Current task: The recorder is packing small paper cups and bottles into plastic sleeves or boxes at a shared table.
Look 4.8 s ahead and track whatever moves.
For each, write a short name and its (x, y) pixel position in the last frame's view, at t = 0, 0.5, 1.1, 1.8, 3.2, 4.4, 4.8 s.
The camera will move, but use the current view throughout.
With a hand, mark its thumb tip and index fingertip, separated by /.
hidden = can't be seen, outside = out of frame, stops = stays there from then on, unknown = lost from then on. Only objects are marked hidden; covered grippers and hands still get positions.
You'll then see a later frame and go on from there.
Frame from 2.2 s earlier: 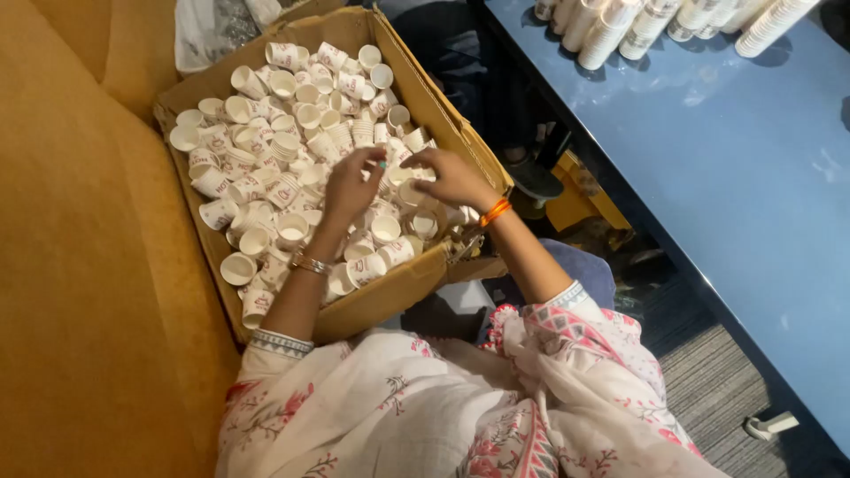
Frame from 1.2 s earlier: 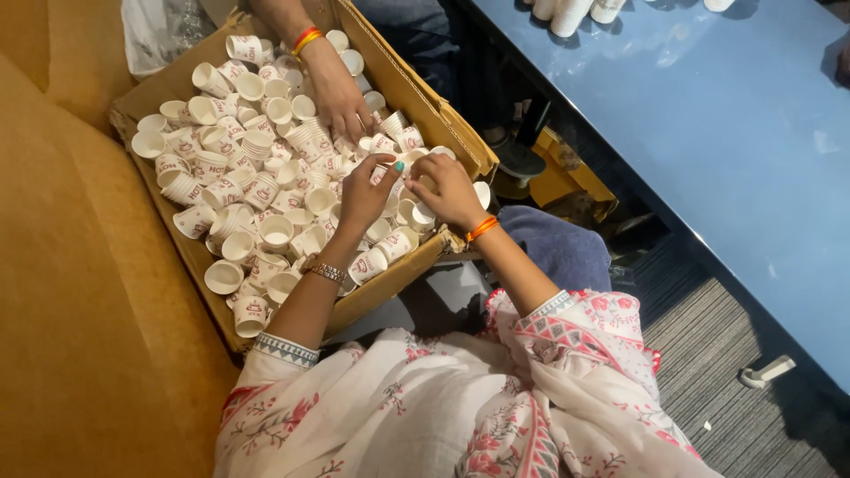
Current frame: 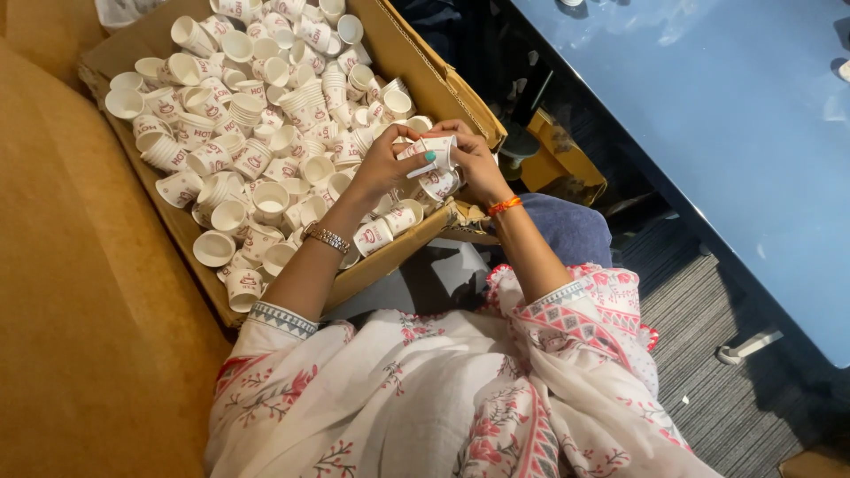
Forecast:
large cardboard box of cups: (286, 143) (286, 143) (307, 142) (326, 134) (338, 127) stops
tall stack of paper cups: (428, 154) (404, 135) (396, 124) (395, 70) (389, 153) (411, 160) (410, 163)
left hand: (430, 154)/(419, 138) (407, 132)/(403, 110) (393, 126)/(392, 108) (391, 57)/(393, 45) (370, 126)/(392, 111) (419, 155)/(415, 138) (419, 152)/(415, 140)
right hand: (442, 149)/(427, 140) (469, 112)/(495, 73) (489, 153)/(505, 162) (438, 220)/(458, 188) (416, 169)/(420, 166) (451, 128)/(449, 127) (446, 184)/(444, 168)

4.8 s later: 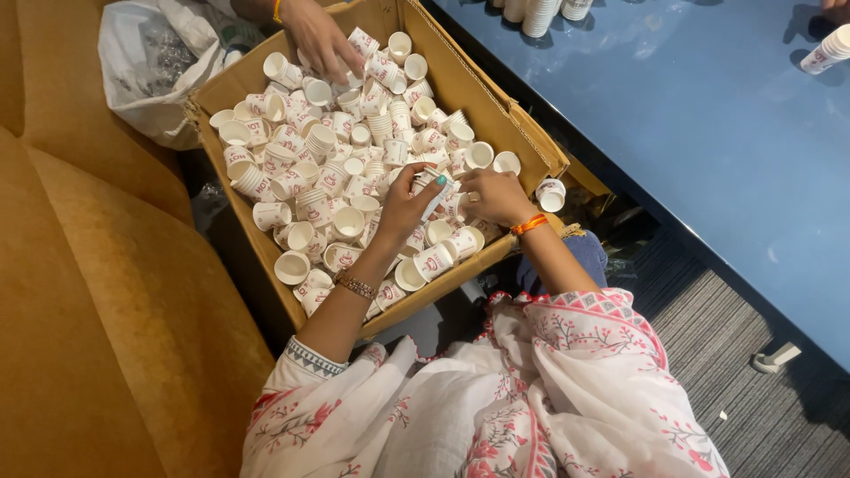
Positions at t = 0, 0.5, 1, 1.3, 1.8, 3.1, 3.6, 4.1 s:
tall stack of paper cups: (432, 191) (437, 190) (401, 184) (452, 210) (450, 208) (425, 202) (431, 191) (384, 166)
white printed paper cup: hidden (467, 185) (407, 147) hidden hidden hidden hidden hidden
few nested paper cups: hidden hidden hidden hidden hidden (466, 168) (444, 174) (387, 139)
left hand: (440, 181)/(435, 170) (454, 190)/(441, 169) (390, 154)/(418, 154) (453, 205)/(446, 199) (465, 216)/(456, 199) (431, 176)/(439, 177) (431, 176)/(441, 187) (366, 143)/(394, 143)
right hand: (466, 210)/(463, 194) (466, 183)/(459, 172) (465, 165)/(465, 160) (466, 210)/(452, 192) (462, 211)/(455, 192) (482, 160)/(480, 150) (455, 155)/(446, 156) (414, 212)/(414, 199)

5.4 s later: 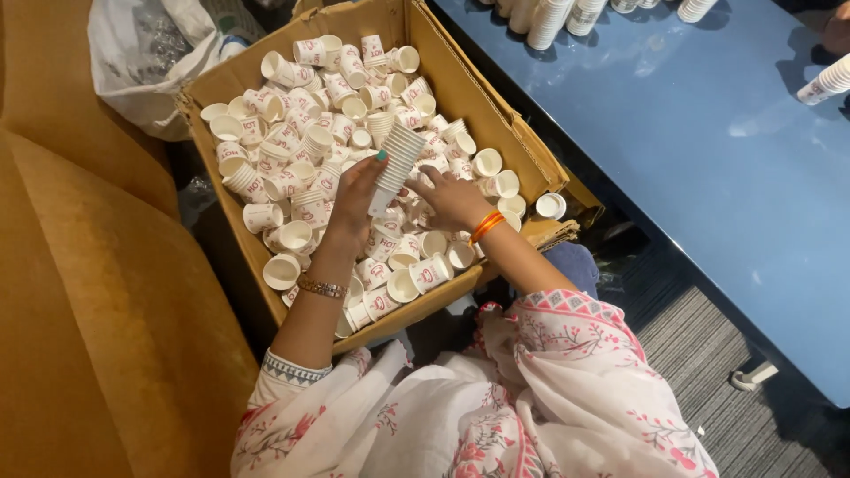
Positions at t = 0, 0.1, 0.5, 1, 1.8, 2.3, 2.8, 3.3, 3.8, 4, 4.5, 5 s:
tall stack of paper cups: (394, 170) (395, 170) (394, 171) (412, 185) (404, 176) (412, 179) (409, 172) (409, 170) (404, 170) (405, 169) (407, 172) (439, 191)
white printed paper cup: hidden hidden (455, 177) (465, 157) hidden hidden hidden hidden hidden hidden hidden hidden
left hand: (383, 157)/(399, 165) (382, 155)/(399, 163) (384, 159)/(401, 166) (407, 172)/(418, 181) (397, 166)/(408, 167) (411, 170)/(417, 172) (402, 165)/(410, 166) (401, 165)/(409, 167) (396, 165)/(403, 164) (396, 164)/(404, 164) (396, 164)/(405, 164) (425, 192)/(433, 188)
right hand: (430, 226)/(405, 182) (438, 219)/(414, 190) (460, 209)/(447, 189) (477, 142)/(458, 134) (455, 192)/(444, 190) (450, 164)/(450, 149) (437, 257)/(415, 236) (443, 257)/(416, 256) (424, 239)/(413, 228) (429, 234)/(426, 221) (443, 201)/(439, 197) (481, 164)/(485, 159)

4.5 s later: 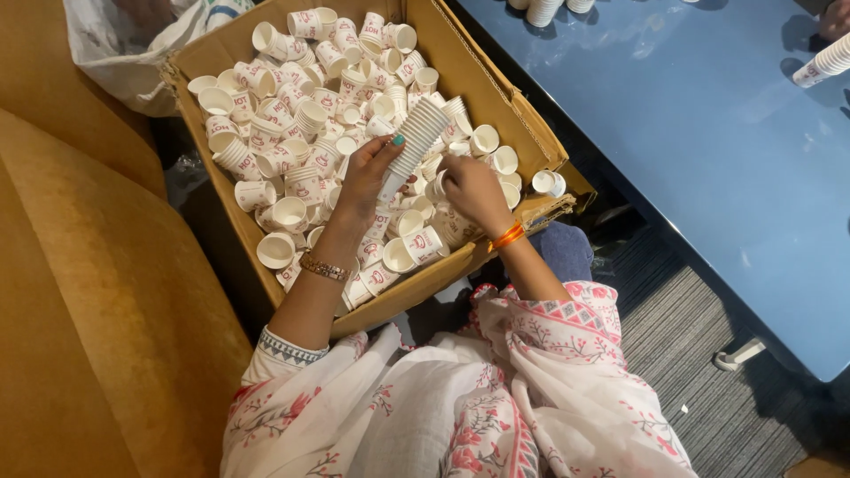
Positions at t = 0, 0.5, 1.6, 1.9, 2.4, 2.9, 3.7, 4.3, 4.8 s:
tall stack of paper cups: (412, 149) (446, 170) (417, 131) (431, 145) (496, 170) (682, 139) (776, 197) (766, 185) (766, 185)
white printed paper cup: hidden hidden hidden (495, 82) (544, 151) hidden hidden hidden hidden
left hand: (399, 141)/(408, 141) (428, 171)/(436, 167) (392, 138)/(410, 139) (409, 150)/(424, 148) (473, 176)/(480, 159) (688, 120)/(672, 92) (776, 215)/(775, 168) (470, 130)/(465, 108) (410, 209)/(400, 198)
right hand: (446, 181)/(442, 177) (487, 143)/(491, 137) (472, 176)/(469, 167) (507, 83)/(511, 90) (538, 166)/(537, 155) (678, 192)/(701, 151) (721, 216)/(743, 213) (570, 137)/(575, 131) (424, 222)/(415, 211)

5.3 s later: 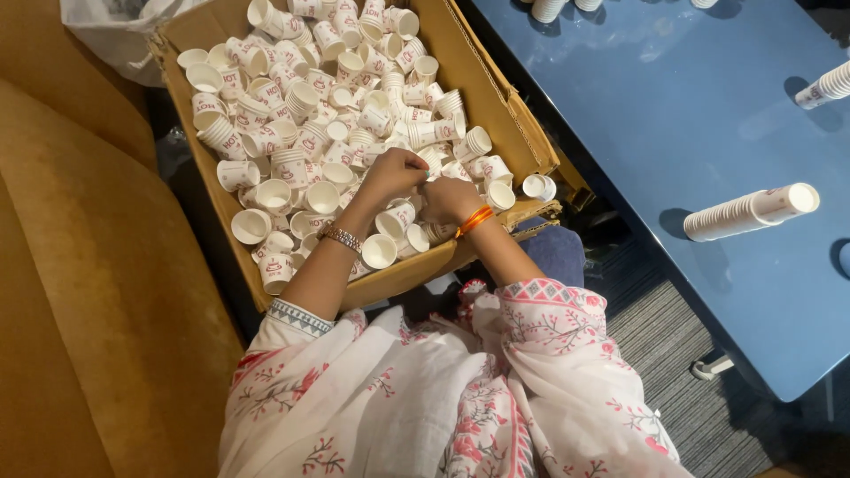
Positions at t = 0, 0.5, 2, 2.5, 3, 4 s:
shorter stack of paper cups: hidden (401, 141) (377, 106) (378, 128) (382, 127) (385, 139)
left hand: (424, 177)/(423, 172) (405, 132)/(403, 123) (357, 100)/(369, 69) (362, 97)/(376, 96) (371, 99)/(384, 92) (384, 125)/(387, 115)
right hand: (419, 222)/(421, 196) (410, 169)/(433, 117) (418, 227)/(407, 209) (418, 236)/(393, 234) (421, 159)/(424, 145) (447, 140)/(455, 123)

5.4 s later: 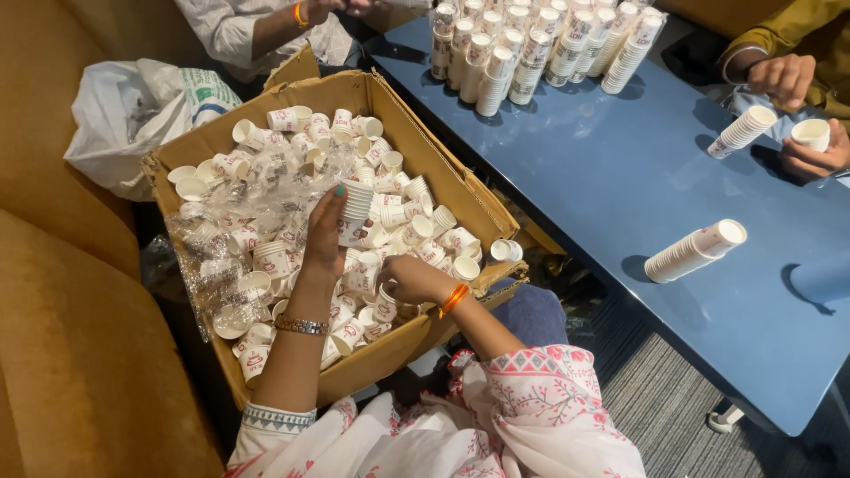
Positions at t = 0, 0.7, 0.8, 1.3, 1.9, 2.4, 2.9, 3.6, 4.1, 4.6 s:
shorter stack of paper cups: (353, 214) (394, 237) (382, 230) (353, 217) (343, 218) (345, 224) (331, 227) (340, 218) (335, 219) (355, 223)
left hand: (340, 191)/(355, 184) (400, 232)/(401, 218) (385, 217)/(392, 206) (336, 193)/(362, 188) (327, 193)/(350, 194) (336, 204)/(344, 200) (327, 207)/(339, 204) (336, 211)/(340, 199) (331, 209)/(334, 200) (358, 223)/(354, 203)
right hand: (391, 291)/(381, 288) (418, 216)/(417, 216) (431, 207)/(432, 208) (389, 334)/(369, 327) (390, 326)/(379, 312) (372, 253)/(360, 225) (387, 205)/(387, 184) (375, 200)/(364, 199) (397, 195)/(386, 186) (382, 185)/(376, 177)

